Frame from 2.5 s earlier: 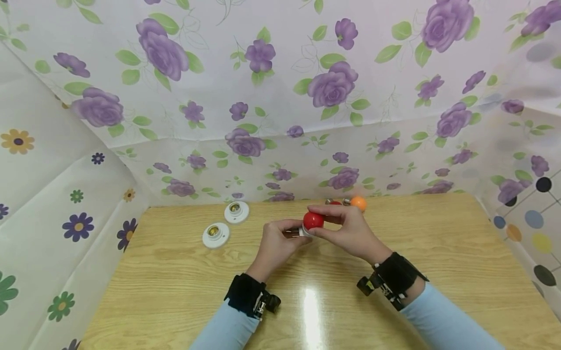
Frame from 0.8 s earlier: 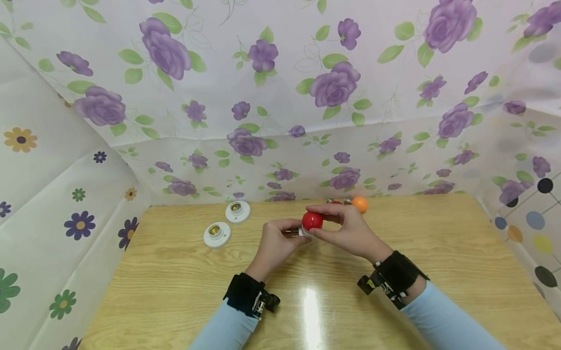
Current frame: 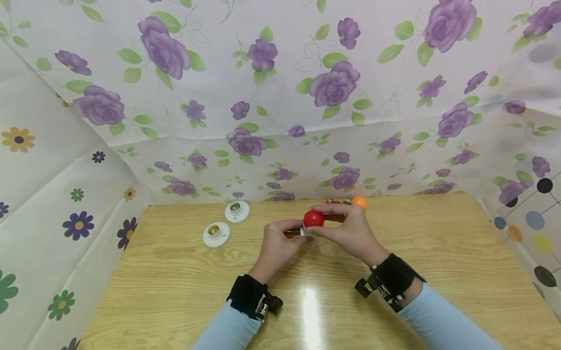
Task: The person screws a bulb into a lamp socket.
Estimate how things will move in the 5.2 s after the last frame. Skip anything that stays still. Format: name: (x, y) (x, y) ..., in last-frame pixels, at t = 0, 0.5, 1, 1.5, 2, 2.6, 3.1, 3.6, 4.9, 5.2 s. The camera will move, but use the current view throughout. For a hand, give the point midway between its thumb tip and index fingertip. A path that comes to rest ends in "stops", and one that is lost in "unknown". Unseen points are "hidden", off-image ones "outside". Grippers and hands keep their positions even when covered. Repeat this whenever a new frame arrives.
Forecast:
red light bulb: (314, 220) (314, 218) (314, 221) (314, 221) (314, 220) (314, 217) (315, 217) (313, 214) (321, 213) (352, 197)
white plug-in lamp socket: (304, 231) (304, 230) (305, 231) (305, 231) (305, 231) (306, 230) (305, 230) (305, 227) (317, 223) (346, 206)
left hand: (308, 229) (308, 227) (307, 229) (307, 228) (308, 228) (309, 226) (310, 225) (307, 225) (297, 219) (281, 211)
right hand: (309, 219) (310, 216) (308, 218) (308, 219) (308, 218) (308, 217) (308, 217) (311, 215) (316, 219) (344, 202)

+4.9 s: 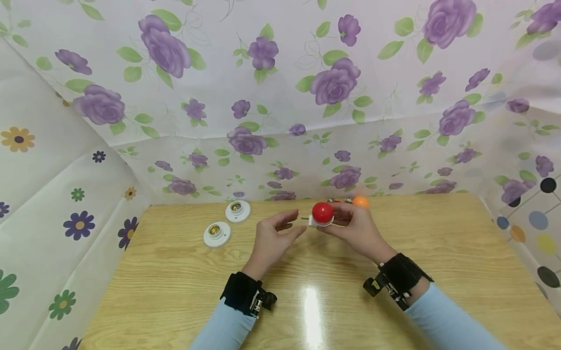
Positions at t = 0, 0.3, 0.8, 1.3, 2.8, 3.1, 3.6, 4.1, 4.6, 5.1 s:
red light bulb: (323, 212) (353, 196) (403, 190) (408, 196) stops
white plug-in lamp socket: (318, 222) (347, 204) (396, 198) (402, 205) stops
round white lamp socket: (216, 233) (216, 233) (216, 233) (216, 233) (216, 233) (216, 233) (222, 230) (224, 231) (235, 226) (263, 223)
left hand: (298, 218) (282, 210) (276, 212) (278, 216) (234, 214) (224, 220) (223, 231) (224, 235) (235, 229) (261, 221)
right hand: (317, 218) (345, 200) (391, 196) (397, 202) (380, 188) (359, 202) (350, 214) (350, 215) (352, 210) (352, 204)

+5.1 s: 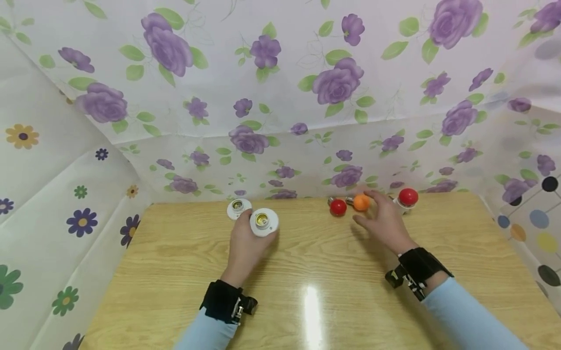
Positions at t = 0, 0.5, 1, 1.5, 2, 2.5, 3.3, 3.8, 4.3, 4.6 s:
round white lamp socket: (264, 223) (290, 225) (301, 228) (302, 229) (303, 229) (307, 231) (313, 232) stops
orange light bulb: (361, 202) (361, 202) (359, 204) (357, 206) (359, 202) (342, 205) (322, 217) (317, 223) stops
left hand: (262, 220) (288, 223) (299, 226) (300, 227) (301, 227) (305, 228) (316, 231) stops
right hand: (354, 204) (354, 201) (349, 202) (350, 206) (353, 200) (335, 205) (318, 215) (313, 221) stops

